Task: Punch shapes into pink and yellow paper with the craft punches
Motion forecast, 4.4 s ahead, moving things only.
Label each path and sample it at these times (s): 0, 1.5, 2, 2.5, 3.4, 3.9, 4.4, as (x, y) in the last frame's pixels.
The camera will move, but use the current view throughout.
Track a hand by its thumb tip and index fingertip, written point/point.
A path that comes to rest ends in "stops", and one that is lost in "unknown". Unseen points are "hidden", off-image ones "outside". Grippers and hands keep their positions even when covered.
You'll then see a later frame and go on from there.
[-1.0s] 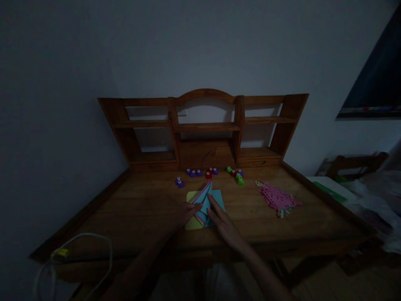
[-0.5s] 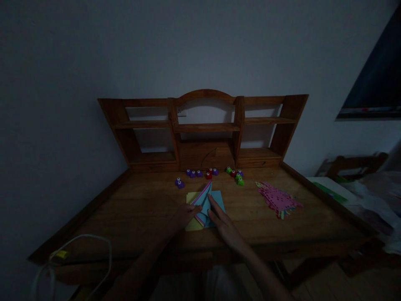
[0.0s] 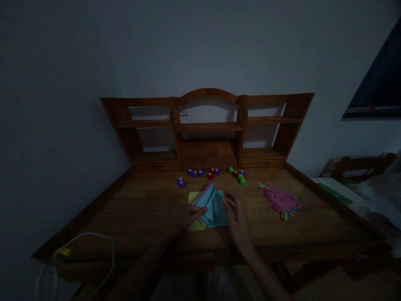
right hand: (225, 201)/(225, 192) (218, 202)/(213, 196) (218, 202)/(213, 196) (211, 211)/(212, 198) (221, 204)/(220, 194) (217, 206)/(212, 200) (219, 203)/(219, 215)

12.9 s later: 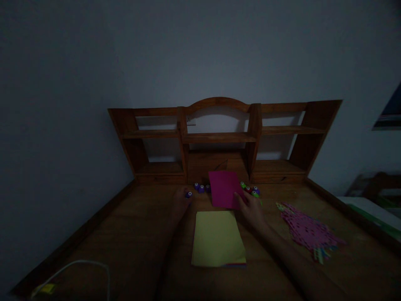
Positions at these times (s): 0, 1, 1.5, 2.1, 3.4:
magenta paper sheet: (226, 189) (225, 189) (228, 189) (223, 193) (220, 197)
purple craft punch: (189, 195) (184, 187) (194, 187) (200, 187) (198, 190)
left hand: (191, 196)/(190, 189) (182, 181)/(188, 183) (193, 183)/(195, 181) (200, 189)/(200, 184) (198, 186)/(199, 185)

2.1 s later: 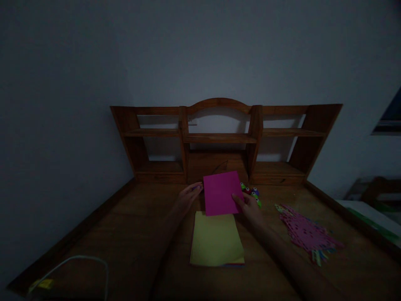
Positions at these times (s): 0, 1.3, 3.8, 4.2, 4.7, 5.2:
magenta paper sheet: (222, 193) (220, 197) (219, 202) (218, 202) (223, 209) (227, 215)
purple craft punch: (200, 186) (197, 190) (197, 189) (198, 189) (201, 192) (205, 197)
left hand: (200, 188)/(200, 184) (198, 186)/(199, 185) (203, 189)/(201, 186) (204, 189)/(201, 186) (207, 193)/(205, 189) (212, 203)/(210, 194)
right hand: (235, 194)/(230, 195) (233, 196)/(230, 200) (230, 200)/(228, 205) (230, 200)/(228, 205) (229, 203)/(227, 205) (229, 204)/(229, 204)

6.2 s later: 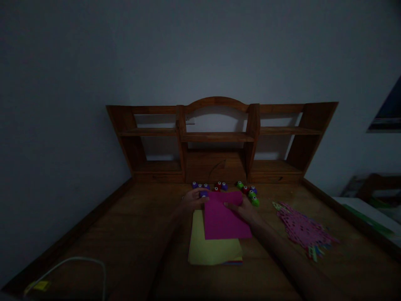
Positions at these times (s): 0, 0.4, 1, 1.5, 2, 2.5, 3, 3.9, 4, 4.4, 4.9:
left hand: (209, 199)/(209, 192) (209, 197)/(208, 192) (208, 196)/(208, 192) (208, 195)/(207, 192) (209, 195)/(208, 193) (209, 195)/(209, 194) (202, 186)/(204, 188) (205, 191)/(206, 187) stops
right hand: (227, 203)/(228, 204) (227, 204)/(227, 204) (227, 203)/(228, 204) (227, 204)/(228, 205) (226, 204)/(227, 203) (227, 203)/(228, 205) (227, 201)/(227, 202) (230, 195)/(230, 196) stops

